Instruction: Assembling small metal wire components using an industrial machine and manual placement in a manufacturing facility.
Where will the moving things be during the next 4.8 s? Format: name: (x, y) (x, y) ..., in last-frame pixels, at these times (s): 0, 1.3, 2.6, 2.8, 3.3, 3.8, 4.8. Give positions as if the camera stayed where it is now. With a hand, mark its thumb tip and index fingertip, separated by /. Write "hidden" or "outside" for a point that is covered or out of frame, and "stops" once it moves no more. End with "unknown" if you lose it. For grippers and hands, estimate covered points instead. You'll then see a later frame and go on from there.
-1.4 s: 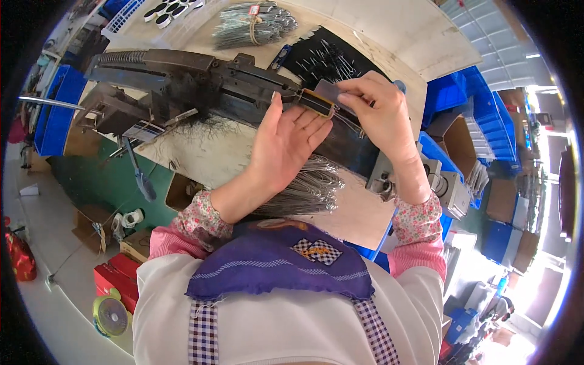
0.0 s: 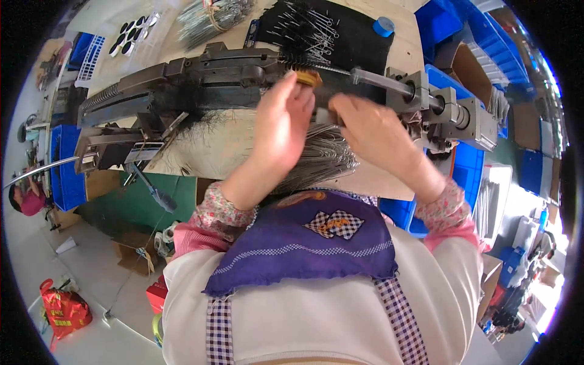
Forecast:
flat grey metal plate: (325, 116) (399, 75) (319, 54) (285, 60) (296, 106) (379, 107) (318, 26)
yellow bristle holder: (308, 78) (283, 114) (283, 114) (283, 114) (316, 112) (358, 111) (308, 59)
silver clamp lever: hidden (275, 122) (263, 111) stops
wire brush stem: hidden hidden (282, 62) (268, 63) (319, 67) stops
tuft of black bristles: hidden hidden hidden hidden hidden (173, 122) (297, 58)
left hand: (286, 75)/(300, 72) (273, 140)/(280, 144) (267, 80)/(272, 70) (250, 112)/(273, 120) (241, 122)/(244, 129) (185, 123)/(197, 121) (296, 64)/(315, 79)
right hand: (343, 117)/(340, 106) (374, 71)/(365, 62) (300, 67)/(300, 57) (278, 64)/(281, 56) (303, 97)/(291, 85) (367, 106)/(370, 96) (312, 49)/(305, 46)

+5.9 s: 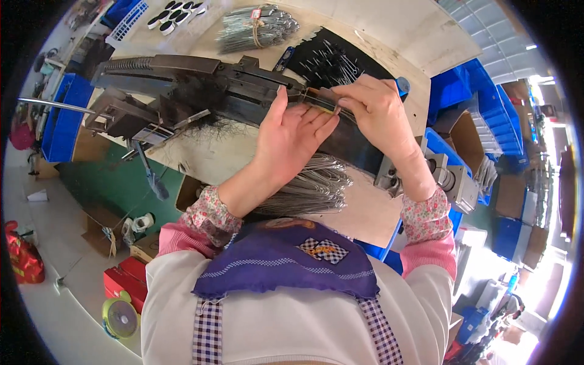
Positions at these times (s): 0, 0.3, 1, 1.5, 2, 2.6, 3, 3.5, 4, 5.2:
flat grey metal plate: (330, 94) (343, 81) (333, 165) (337, 163) (416, 173) (346, 124) (341, 118) (335, 109) (317, 97) (362, 182)
yellow bristle holder: (320, 100) (320, 101) (327, 121) (303, 126) (303, 126) (303, 126) (303, 126) (303, 126) (303, 126) (343, 189)
silver clamp lever: (285, 136) (285, 136) (285, 136) (285, 136) (285, 136) (291, 119) (230, 114) (230, 114) (255, 116) (284, 134)
blue-handled cutter lever: (157, 186) (157, 186) (157, 186) (127, 189) (154, 188) stops
wire brush stem: (347, 114) (347, 114) (347, 114) (347, 114) (347, 114) (329, 103) (338, 81) hidden hidden hidden
wire brush stem: hidden hidden hidden hidden (354, 169) (293, 91) (347, 154) (322, 101) (310, 87) (337, 102)
tuft of black bristles: (319, 97) (319, 102) (326, 103) (326, 103) (326, 103) (325, 100) (329, 82) hidden hidden hidden
left hand: (280, 85)/(328, 94) (272, 87)/(321, 97) (317, 114)/(325, 113) (136, 186)/(109, 175) (308, 197)/(294, 147) (292, 135)/(302, 146) (318, 160)/(311, 168) (295, 107)/(304, 99) (268, 101)/(293, 117) (187, 126)/(199, 131)
right hand: (347, 103)/(339, 93) (352, 99)/(349, 83) (344, 164)/(343, 155) (330, 168)/(330, 159) (396, 154)/(394, 151) (357, 129)/(350, 113) (360, 83)/(359, 74) (327, 109)/(328, 102) (310, 100)/(312, 95) (345, 176)/(353, 175)

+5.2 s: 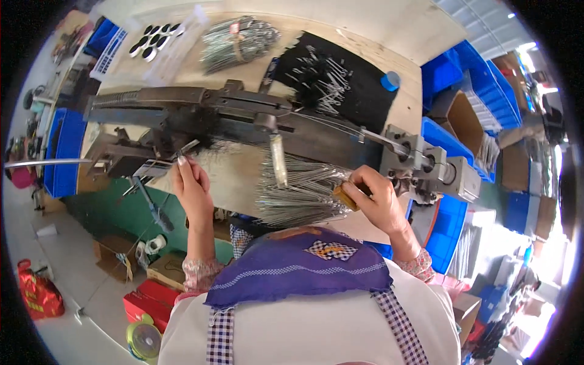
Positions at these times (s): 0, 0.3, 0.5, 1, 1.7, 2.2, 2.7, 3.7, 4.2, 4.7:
flat grey metal plate: (363, 189) hidden hidden hidden (346, 88) (309, 110) (312, 104) (314, 109) (311, 108) hidden
yellow bristle holder: (346, 197) (387, 211) (454, 279) (305, 117) (326, 120) (314, 124) (312, 119) (311, 119) (309, 121) (301, 105)
tuft of black bristles: (181, 155) (349, 129) (333, 121) (315, 114) (323, 119) (317, 117) (312, 115) (312, 116) (310, 118) hidden
left hand: (184, 156)/(197, 158) (346, 131)/(346, 149) (333, 124)/(335, 143) (316, 118)/(326, 133) (293, 114)/(343, 117) (268, 109)/(329, 109) (259, 115)/(315, 116) (263, 113)/(314, 111) (263, 111)/(316, 112) (258, 108)/(306, 112)
right hand: (346, 185)/(354, 183) (393, 201)/(392, 200) (458, 256)/(459, 248) (320, 113)/(313, 106) (349, 111)/(339, 95) (330, 111)/(325, 108) (330, 110)/(325, 105) (333, 106)/(330, 104) (330, 117)/(327, 110) (331, 129)/(329, 113)

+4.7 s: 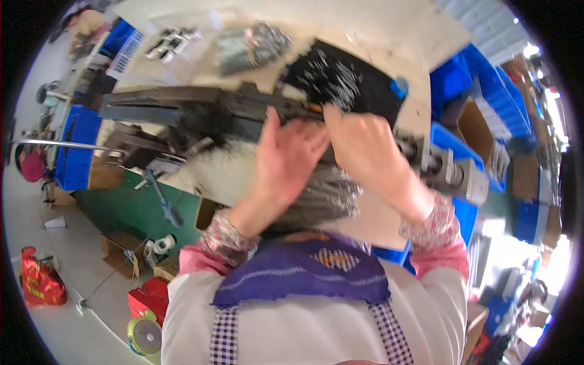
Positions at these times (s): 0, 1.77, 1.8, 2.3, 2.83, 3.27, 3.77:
flat grey metal plate: hidden (234, 212) (242, 212) (291, 199) (280, 226) (280, 232) (264, 230)
yellow bristle holder: (315, 111) (327, 169) stops
left hand: (275, 113)/(319, 118) (237, 239)/(234, 244) (234, 240)/(231, 246) (238, 233)/(235, 232) (255, 237)/(254, 235) (254, 234)/(252, 228) (228, 251)/(228, 247)
right hand: (342, 134)/(340, 120) (309, 161)/(298, 162) (306, 163)/(296, 165) (272, 208)/(273, 216) (265, 234)/(269, 237) (267, 242)/(269, 241) (260, 232)/(254, 226)

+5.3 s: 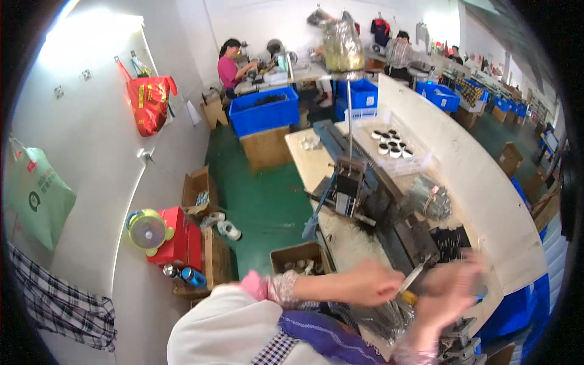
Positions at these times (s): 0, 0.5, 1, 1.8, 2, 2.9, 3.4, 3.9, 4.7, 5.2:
flat grey metal plate: hidden hidden hidden hidden (427, 303) (438, 297) (407, 313) (407, 309) (411, 323) (416, 324)
blue-handled cutter lever: (310, 227) (310, 227) (310, 227) (310, 227) (310, 227) (279, 201) (317, 224) stops
left hand: (393, 292)/(391, 288) (272, 290)/(273, 285) (265, 299)/(273, 292) (304, 217)/(297, 205) (306, 211)/(299, 202) (283, 210)/(277, 192) (339, 250)/(341, 226) (358, 235)/(364, 214) (203, 111)/(207, 94) (325, 206)/(333, 190)
right hand: (469, 266)/(470, 254) (354, 268)/(352, 268) (382, 287)/(383, 285) (417, 300)/(426, 298) (424, 299)/(430, 299) (433, 300)/(439, 297) (408, 321)/(414, 317) (408, 320)/(417, 318) (404, 321)/(413, 319) (410, 321)/(415, 322)

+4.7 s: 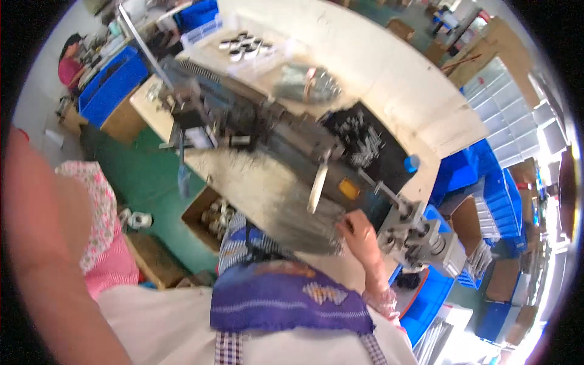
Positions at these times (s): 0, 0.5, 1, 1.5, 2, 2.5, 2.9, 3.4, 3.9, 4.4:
flat grey metal plate: (348, 224) (354, 224) (389, 250) (361, 179) (387, 208) (412, 240) (373, 206) (365, 165) (350, 160) (351, 154)
silver clamp lever: (318, 187) (318, 187) (318, 187) (323, 178) (285, 146) (285, 146) (285, 146) (289, 145) (293, 145) (314, 174)
wire brush stem: (352, 166) (352, 166) (352, 166) (360, 163) (359, 140) hidden hidden hidden hidden hidden
wire brush stem: hidden hidden hidden (330, 182) (311, 224) (344, 205) (365, 192) (355, 157) (342, 152) (340, 148)
tuft of black bristles: (355, 164) (355, 164) (355, 164) (354, 162) (351, 137) hidden hidden hidden hidden hidden
left hand: (35, 149)/(31, 128) (136, 190)/(137, 158) (345, 248)/(373, 218) (324, 197)/(324, 209) (299, 217)/(294, 225) (342, 256)/(338, 253) (354, 206)/(347, 203) (343, 151)/(343, 151) (290, 123)/(306, 152) (321, 182)/(313, 173)
right hand: (340, 226)/(347, 220) (345, 224)/(351, 223) (379, 249)/(390, 238) (372, 187)/(372, 181) (369, 159)/(368, 157) (393, 225)/(397, 216) (376, 210)/(380, 206) (357, 166)/(361, 162) (347, 159)/(346, 154) (346, 155)/(347, 151)

